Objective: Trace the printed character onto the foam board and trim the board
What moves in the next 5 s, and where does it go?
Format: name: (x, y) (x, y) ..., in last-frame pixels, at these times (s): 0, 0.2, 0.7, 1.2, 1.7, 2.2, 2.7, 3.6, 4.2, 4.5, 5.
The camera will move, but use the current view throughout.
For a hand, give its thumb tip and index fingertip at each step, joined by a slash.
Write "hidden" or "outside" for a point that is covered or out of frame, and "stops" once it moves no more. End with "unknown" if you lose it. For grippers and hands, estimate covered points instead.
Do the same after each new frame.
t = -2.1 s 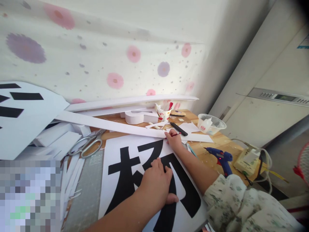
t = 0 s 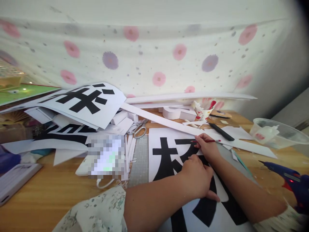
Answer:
red pencil: (208, 141) (209, 141) (210, 141) (211, 139) (211, 140) (210, 139) (213, 132) (201, 135) (203, 134) (202, 135) (206, 134)
left hand: (225, 205)/(204, 168) (227, 200)/(203, 170) (202, 186)/(191, 155) (199, 186)/(191, 155) (203, 186)/(192, 156) (202, 173)/(191, 151) (202, 172)/(189, 148) stops
right hand: (195, 136)/(199, 140) (195, 135)/(198, 140) (197, 133)/(200, 139) (199, 132)/(200, 138) (199, 132)/(200, 137) (200, 132)/(201, 137) (201, 126)/(204, 131) (190, 132)/(195, 136) (193, 132)/(197, 136) (193, 133)/(197, 136) (198, 133)/(201, 136)

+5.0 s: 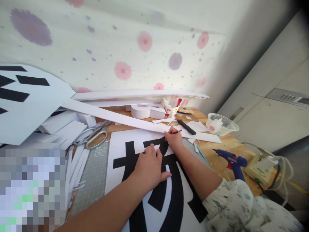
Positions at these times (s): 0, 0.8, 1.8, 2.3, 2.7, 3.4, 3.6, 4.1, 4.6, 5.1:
red pencil: (174, 133) (179, 131) (180, 131) (182, 131) (181, 131) (166, 135) (162, 137) (158, 136) stops
right hand: (166, 133)/(169, 136) (173, 133)/(175, 135) (174, 132)/(176, 133) (175, 132)/(177, 133) (175, 132)/(177, 133) (154, 135)/(160, 138) (151, 137)/(157, 139) (147, 136)/(152, 139) (146, 136)/(151, 139) (150, 136)/(154, 139)

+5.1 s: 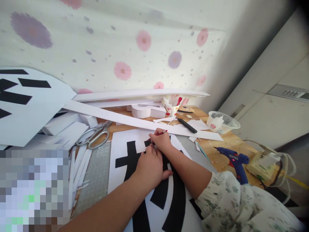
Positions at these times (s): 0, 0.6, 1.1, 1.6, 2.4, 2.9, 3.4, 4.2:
red pencil: (159, 134) (165, 132) (169, 131) (175, 129) (180, 126) (185, 147) (195, 183) (191, 186)
paper sheet printed with black character 杨: (154, 173) (154, 173) (154, 173) (154, 173) (154, 173) (154, 173) (154, 173) (157, 186)
left hand: (171, 172)/(158, 148) (171, 171)/(158, 148) (170, 171)/(158, 148) (170, 170)/(158, 148) (169, 170)/(158, 148) (169, 169)/(158, 148) (170, 169)/(158, 149) (136, 231)/(138, 191)
right hand: (151, 135)/(155, 138) (157, 134)/(160, 137) (162, 133)/(165, 135) (169, 132)/(171, 132) (175, 130)/(176, 130) unknown

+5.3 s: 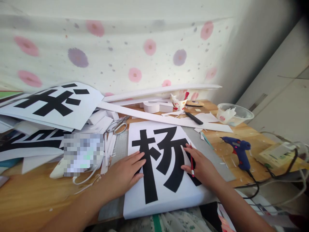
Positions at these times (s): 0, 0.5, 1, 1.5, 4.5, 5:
red pencil: (191, 162) (192, 161) (213, 185) (222, 206) (172, 82) (192, 95)
paper sheet printed with black character 杨: (159, 158) (160, 156) (160, 158) (160, 158) (144, 115) (154, 122)
left hand: (141, 173)/(146, 162) (148, 159)/(149, 144) (148, 156)/(149, 144) (145, 151)/(148, 147) unknown
right hand: (184, 165)/(183, 149) (184, 165)/(183, 150) (199, 184)/(196, 168) (208, 198)/(211, 187) (162, 83)/(164, 88) (180, 98)/(180, 100)

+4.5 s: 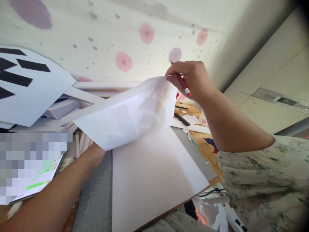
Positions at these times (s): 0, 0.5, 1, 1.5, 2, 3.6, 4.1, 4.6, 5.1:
red pencil: (181, 79) (204, 97) (222, 126) (234, 138) (234, 173) (299, 61) (246, 118) (218, 148) (222, 148)
paper sheet printed with black character 杨: (135, 113) (147, 122) (153, 134) (156, 136) (153, 157) (197, 62) (194, 93) (192, 118) (194, 118)
white rectangular foam board: (152, 171) (152, 171) (152, 171) (152, 171) (152, 171) (152, 171) (152, 171) (152, 171) (154, 162)
right hand: (169, 78)/(170, 84) (189, 98)/(188, 101) (203, 122)/(201, 126) (213, 133)/(210, 133) (212, 168)/(208, 169) (269, 58)/(269, 66) unknown

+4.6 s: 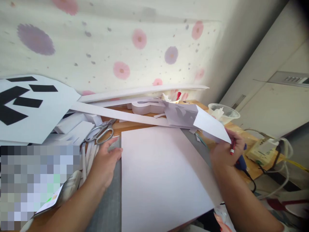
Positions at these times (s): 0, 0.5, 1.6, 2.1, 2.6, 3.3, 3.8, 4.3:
red pencil: (233, 148) (237, 149) (236, 153) (224, 182) (206, 224) (181, 189) (178, 193) (186, 206)
paper sheet printed with black character 杨: (196, 118) (198, 117) (225, 108) (194, 141) (148, 193) (24, 112) outside outside
white rectangular foam board: (163, 173) (160, 169) (154, 161) (153, 176) (155, 173) stops
right hand: (223, 138)/(229, 132) (226, 137)/(231, 132) (228, 145)/(226, 140) unknown

